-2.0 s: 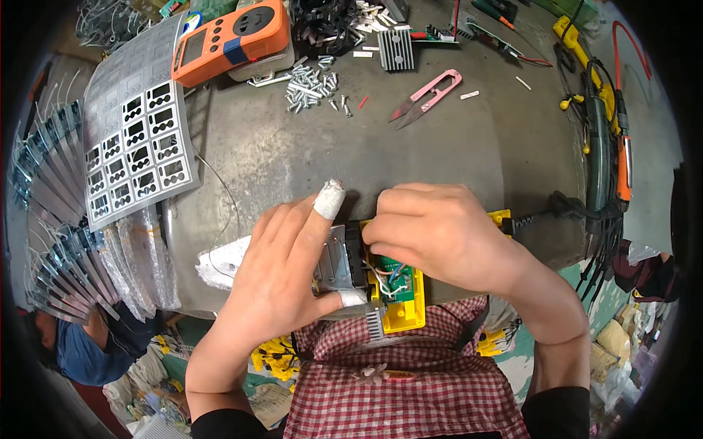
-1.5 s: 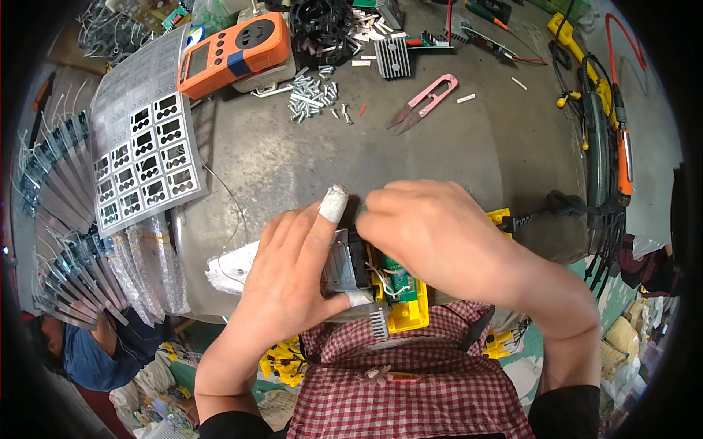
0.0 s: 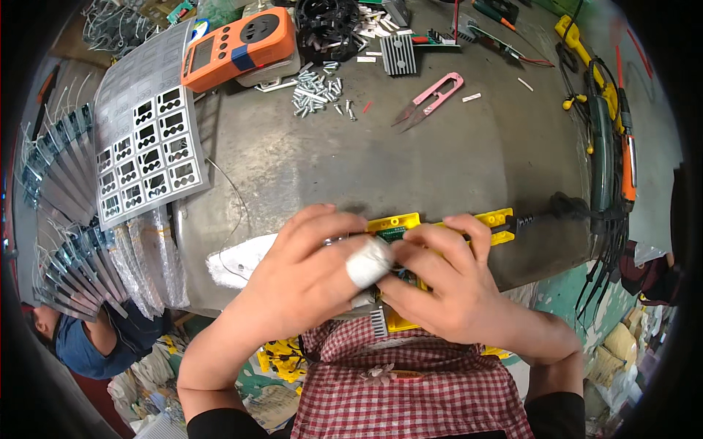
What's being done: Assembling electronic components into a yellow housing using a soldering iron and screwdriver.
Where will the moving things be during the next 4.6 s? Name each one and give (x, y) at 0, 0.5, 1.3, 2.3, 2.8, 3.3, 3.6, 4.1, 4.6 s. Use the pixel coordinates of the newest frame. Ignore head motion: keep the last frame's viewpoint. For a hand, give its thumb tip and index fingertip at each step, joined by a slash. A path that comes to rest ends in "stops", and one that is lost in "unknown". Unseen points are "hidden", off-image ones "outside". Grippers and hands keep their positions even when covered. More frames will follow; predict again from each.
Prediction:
yellow heating tool with silver plate and black cord: (371, 261) (370, 259) (371, 260) (379, 246) (371, 246) (378, 252) (363, 258) (374, 249) (375, 252)
yellow plastic housing cover: (574, 41) (574, 41) (574, 41) (574, 41) (574, 41) (581, 49) (580, 40) (519, 119) (500, 111)
left hand: (352, 295)/(383, 219) (358, 294)/(401, 241) (354, 301)/(399, 242) (403, 276)/(444, 229) (429, 294)/(449, 252) (443, 299)/(473, 255) (436, 299)/(451, 261) (446, 295)/(455, 259) (448, 298)/(458, 258)
right hand: (402, 297)/(395, 280) (405, 291)/(397, 273) (408, 299)/(399, 276) (513, 229)/(515, 206) (512, 223)/(506, 206) (585, 62)/(584, 61) (591, 43)/(591, 41) (526, 154)/(537, 113) (429, 232)/(396, 220)

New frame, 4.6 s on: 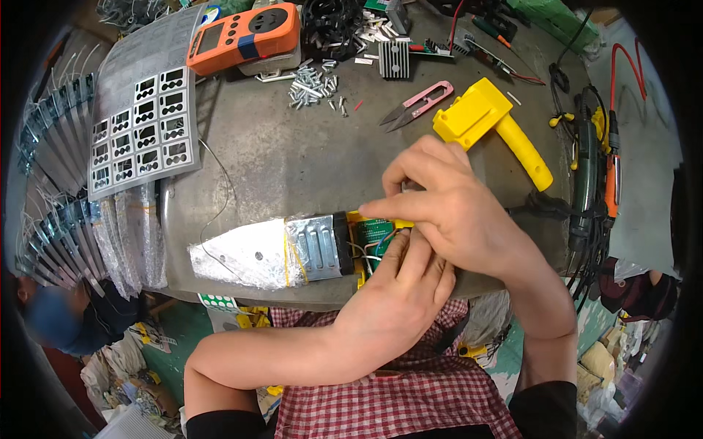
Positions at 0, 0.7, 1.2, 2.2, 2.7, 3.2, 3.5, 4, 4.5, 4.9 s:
yellow heating tool with silver plate and black cord: (354, 244) (349, 244) (352, 245) (356, 234) (364, 237) (354, 238) (380, 214) (336, 228) (342, 228) (342, 228)
yellow plastic housing cover: (489, 119) (489, 119) (561, 143) (413, 245) (398, 254) (391, 223) (388, 209) (393, 244) (382, 238) (382, 238)
small silver screw: hidden hidden hidden hidden hidden hidden hidden hidden (357, 117) (404, 308)
left hand: (424, 296)/(435, 257) (421, 294)/(431, 256) (421, 296)/(432, 259) (358, 306)/(357, 266) (362, 312)/(367, 277) (458, 292)/(472, 199) (467, 234)/(471, 83) (410, 215)/(398, 193) (299, 117)/(303, 103) (298, 108)/(310, 94)
right hand: (408, 227)/(377, 213) (420, 210)/(385, 198) (528, 164)/(514, 125) (449, 247)/(441, 205) (387, 290)/(399, 201) (432, 250)/(432, 202) (430, 228)/(434, 195) (364, 128)/(353, 119) (374, 121)/(368, 106) (415, 311)/(409, 301)

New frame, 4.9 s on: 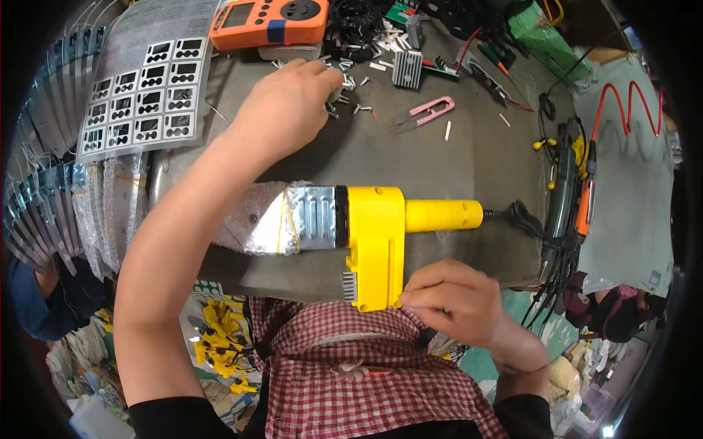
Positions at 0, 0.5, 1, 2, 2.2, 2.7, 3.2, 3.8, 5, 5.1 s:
small silver screw: hidden hidden hidden (475, 219) (456, 230) hidden hidden hidden hidden hidden
left hand: (314, 102)/(328, 90) (341, 327)/(362, 310) (357, 325)/(369, 307) (307, 140)/(335, 123) (330, 132)/(356, 113) (447, 217)/(457, 191) (437, 245)/(447, 200) (448, 251)/(451, 206) (433, 254)/(437, 208) (433, 257)/(437, 210)
right hand: (409, 306)/(406, 295) (424, 268)/(415, 251) (393, 196)/(374, 141) (467, 225)/(475, 212) (450, 241)/(465, 232) (487, 224)/(493, 208) (545, 56)/(541, 50) (525, 44)/(524, 38) (531, 35)/(524, 29) (554, 40)/(551, 35)

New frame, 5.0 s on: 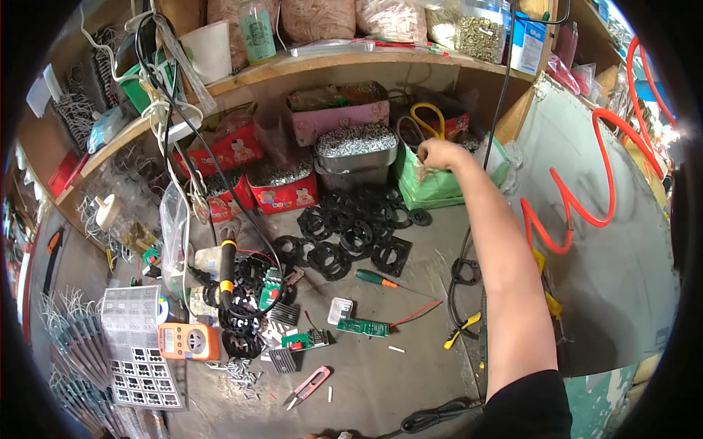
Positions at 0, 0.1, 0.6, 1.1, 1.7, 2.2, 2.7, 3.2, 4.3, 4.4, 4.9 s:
pink thread snips: (309, 386) (309, 386) (309, 386) (309, 386) (309, 386) (309, 386) (309, 386) (289, 382) (287, 369) stops
narrow green circuit board with red wire: (364, 326) (364, 326) (364, 326) (364, 326) (364, 326) (364, 326) (364, 326) (337, 320) (338, 308) stops
bunch of long bolts with rubber bands: hidden hidden hidden hidden hidden hidden (448, 126) (377, 365) (358, 359) stops
long silver bolt: hidden hidden hidden hidden hidden hidden hidden hidden (387, 327) (399, 324) (455, 420)
long silver bolt: hidden hidden hidden hidden hidden hidden hidden hidden hidden (351, 385) (338, 400)
left hand: outside/(346, 436) outside/(346, 437) outside/(352, 435) outside/(353, 434) outside/(352, 435) outside/(354, 436) (391, 414)/(415, 389) (318, 344)/(320, 329) (343, 403)/(345, 390) (347, 403)/(350, 391) (409, 413)/(421, 397)
right hand: (434, 165)/(426, 162) (458, 148)/(454, 143) (437, 176)/(431, 166) (442, 163)/(438, 160) (436, 157)/(434, 159) (438, 131)/(431, 135) (429, 118)/(436, 110) (363, 382)/(353, 375) (384, 326)/(380, 321) (396, 329)/(392, 321) (445, 424)/(443, 416)

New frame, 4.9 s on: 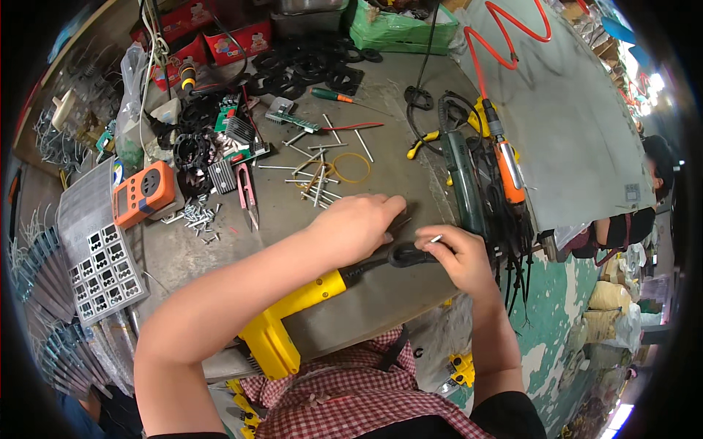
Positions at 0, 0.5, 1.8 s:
long silver bolt: (303, 223) (291, 244) hidden
left hand: (382, 236)/(392, 214) (282, 257)/(290, 241) (267, 302)/(281, 288)
right hand: (423, 246)/(419, 236) (354, 347)/(345, 336) (293, 347)/(280, 329)

